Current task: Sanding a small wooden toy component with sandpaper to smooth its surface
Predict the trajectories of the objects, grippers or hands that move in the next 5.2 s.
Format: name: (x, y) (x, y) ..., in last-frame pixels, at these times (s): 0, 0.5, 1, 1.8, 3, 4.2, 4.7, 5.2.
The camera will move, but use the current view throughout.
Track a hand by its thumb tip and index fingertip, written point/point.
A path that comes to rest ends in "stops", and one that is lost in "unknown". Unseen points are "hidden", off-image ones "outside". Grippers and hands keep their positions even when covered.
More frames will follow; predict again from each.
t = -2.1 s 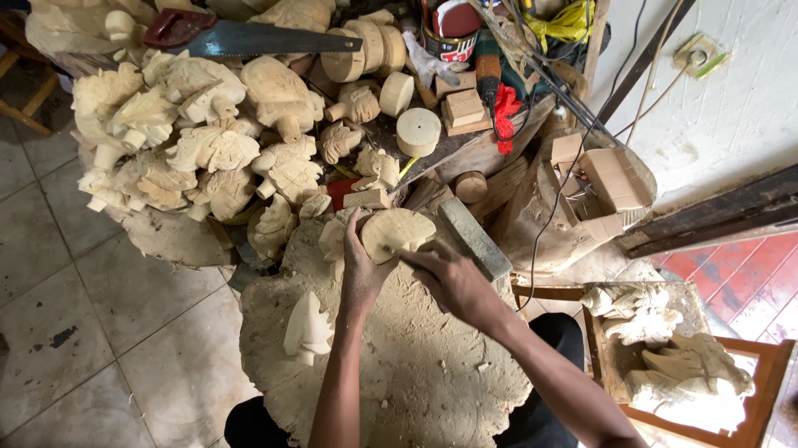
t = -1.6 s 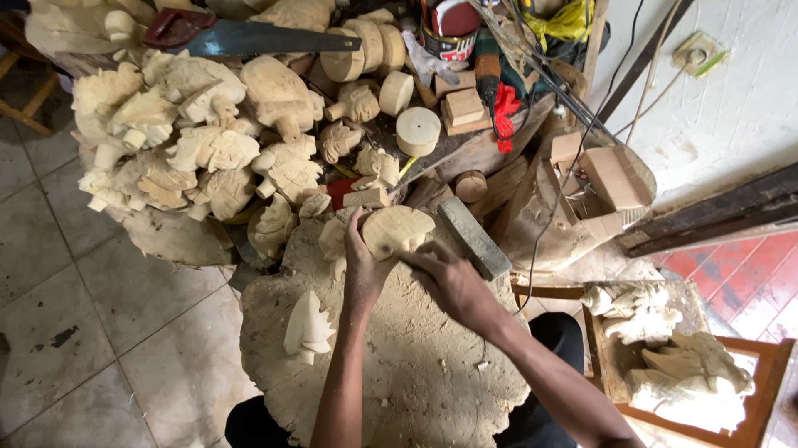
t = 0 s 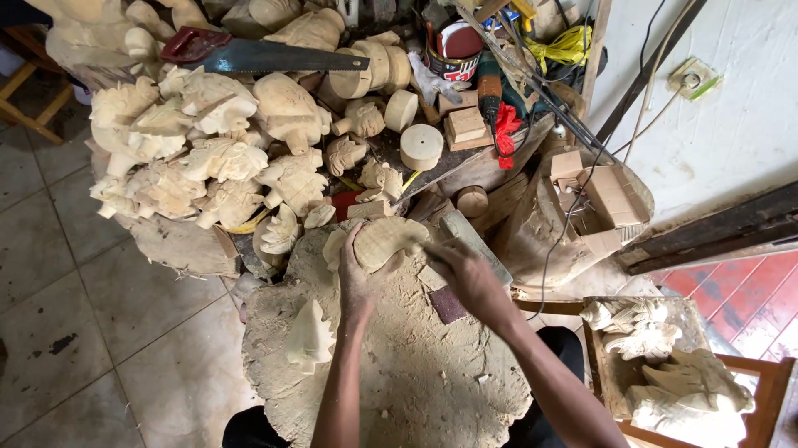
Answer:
pale carved wooden piece with oval base: (387, 241) (383, 243) (373, 244) (363, 242) (360, 243) (357, 244) (364, 250) (364, 251)
corded rotary sanding tool: (434, 255) (429, 258) (426, 253) (435, 246) (429, 246) (422, 260) (412, 269) (408, 273)
left hand: (403, 257)/(361, 223) (402, 256)/(359, 223) (386, 258)/(348, 226) (370, 255)/(341, 223) (358, 253)/(335, 223) (344, 236)/(316, 226) (340, 234)/(333, 227) (330, 234)/(331, 226)
right hand: (432, 264)/(423, 246) (430, 269)/(422, 253) (430, 266)/(422, 247) (433, 256)/(424, 235) (425, 253)/(419, 238) (427, 267)/(415, 255) (416, 273)/(401, 262) (414, 279)/(400, 269)

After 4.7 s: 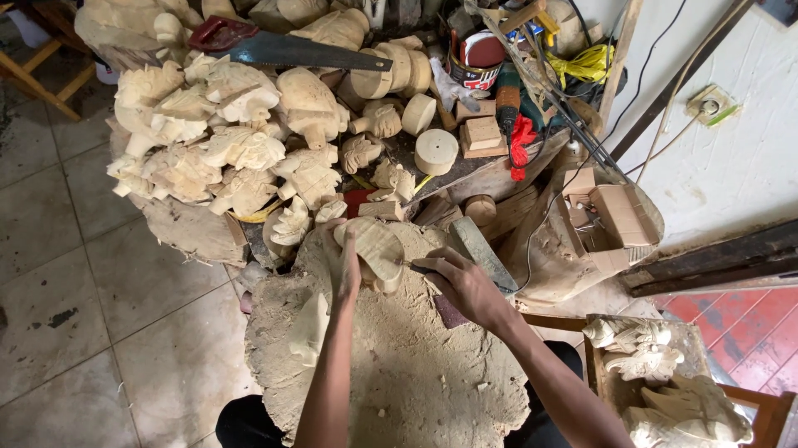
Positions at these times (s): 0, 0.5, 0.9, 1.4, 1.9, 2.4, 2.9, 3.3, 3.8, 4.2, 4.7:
pale carved wooden piece with oval base: (375, 249) (374, 250) (377, 249) (378, 251) (378, 251) (378, 252) (380, 255) (376, 259) (376, 265) stops
corded rotary sanding tool: (424, 270) (420, 274) (420, 276) (416, 281) (414, 283) (415, 277) (425, 271) (422, 278) (419, 263) (420, 254) (421, 257)
left hand: (352, 231)/(347, 223) (343, 230)/(344, 223) (348, 228)/(350, 222) (346, 223)/(351, 220) (344, 224)/(350, 221) (346, 228)/(350, 223) (352, 224)/(359, 221) (351, 227)/(356, 223) (360, 229)/(368, 223) (365, 227)/(374, 221) (370, 232)/(375, 225)
right hand: (428, 275)/(413, 263) (425, 280)/(412, 270) (425, 282)/(412, 275) (422, 286)/(409, 280) (421, 291)/(408, 284) (420, 284)/(411, 281) (427, 277)/(417, 268) (427, 282)/(414, 273) (423, 268)/(411, 260) (424, 258)/(412, 248) (424, 263)/(412, 252)

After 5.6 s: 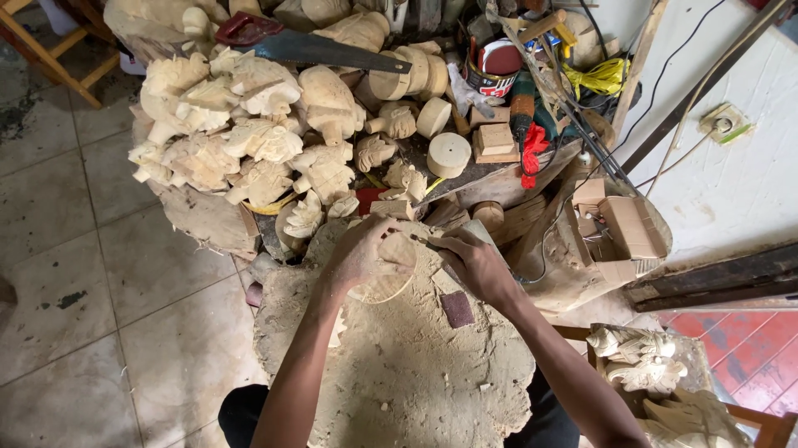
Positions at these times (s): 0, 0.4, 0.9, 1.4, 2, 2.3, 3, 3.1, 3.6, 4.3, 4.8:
pale carved wooden piece with oval base: (389, 264) (402, 253) (402, 248) (405, 248) stops
corded rotary sanding tool: (436, 246) (442, 245) (443, 249) (440, 234) (441, 236) (443, 235) (446, 249) (446, 242) (451, 255) stops
left hand: (403, 270)/(400, 231) (419, 252)/(410, 213) (411, 279)/(400, 228) (411, 279)/(402, 229) (412, 280)/(403, 229) (414, 278)/(405, 228) (421, 276)/(406, 225) (421, 276)/(405, 226) (426, 272)/(405, 221) (428, 269)/(397, 232) (416, 273)/(393, 230)
right hand: (439, 252)/(430, 241) (446, 253)/(437, 239) (448, 255)/(436, 244) (443, 241)/(434, 233) (446, 242)/(436, 236) (446, 242)/(438, 235) (444, 256)/(440, 251) (447, 250)/(443, 244) (449, 260)/(444, 256) stops

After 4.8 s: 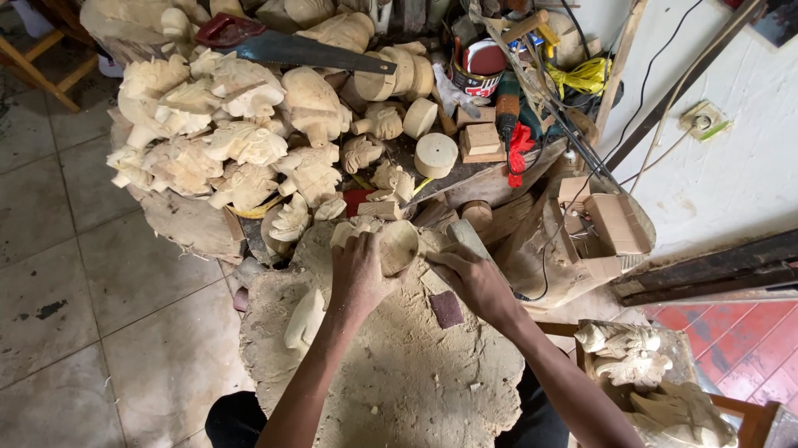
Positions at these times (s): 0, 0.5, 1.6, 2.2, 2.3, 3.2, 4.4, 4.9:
corded rotary sanding tool: (436, 261) (435, 261) (437, 270) (448, 275) (447, 272) (443, 243) (441, 274) (440, 278)
left hand: (403, 276)/(380, 233) (407, 274)/(377, 230) (401, 284)/(380, 232) (412, 291)/(387, 244) stops
right hand: (437, 268)/(426, 258) (437, 269)/(427, 260) (436, 277)/(427, 266) (443, 284)/(438, 271) (446, 279)/(439, 269) (438, 247)/(430, 239) (442, 280)/(435, 277) (440, 281)/(428, 274)

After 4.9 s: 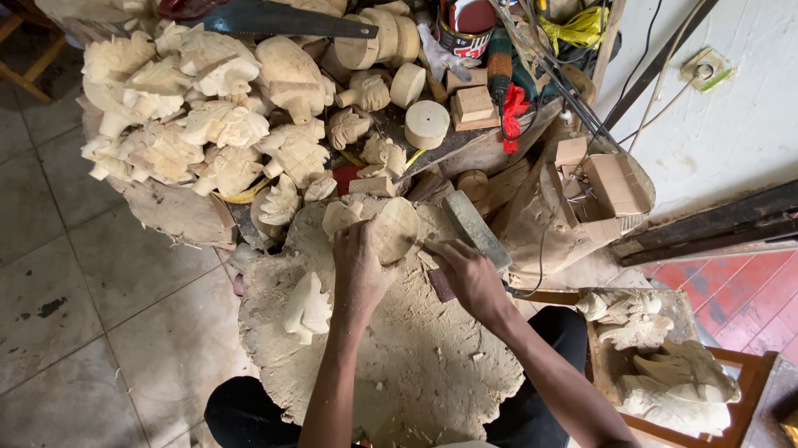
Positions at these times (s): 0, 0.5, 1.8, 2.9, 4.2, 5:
corded rotary sanding tool: (436, 253) (436, 255) (425, 265) (433, 249) (427, 238) (432, 210)
left hand: (404, 263)/(379, 216) (406, 259)/(377, 216) (400, 263)/(370, 217) (390, 272)/(363, 225) (396, 265)/(371, 224) (394, 265)/(373, 221)
right hand: (436, 256)/(424, 250) (436, 264)/(424, 251) (426, 274)/(416, 263) (431, 254)/(421, 249) (424, 247)/(423, 245) (426, 211)/(421, 204)

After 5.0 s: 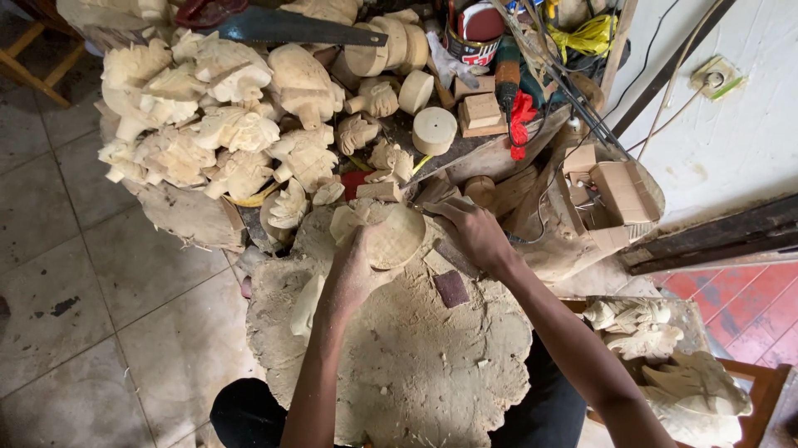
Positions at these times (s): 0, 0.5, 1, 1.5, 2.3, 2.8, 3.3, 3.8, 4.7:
corded rotary sanding tool: (439, 215) (443, 210) (447, 213) (447, 214) (452, 219) (455, 225) (452, 250) (450, 261) (440, 279)
right hand: (433, 217)/(428, 210) (437, 211)/(426, 208) (440, 219)/(433, 216) (442, 222)/(435, 219) (447, 231)/(453, 229) (450, 235)/(446, 232) (446, 255)/(436, 254) (440, 266)/(430, 264) (427, 283)/(421, 279)

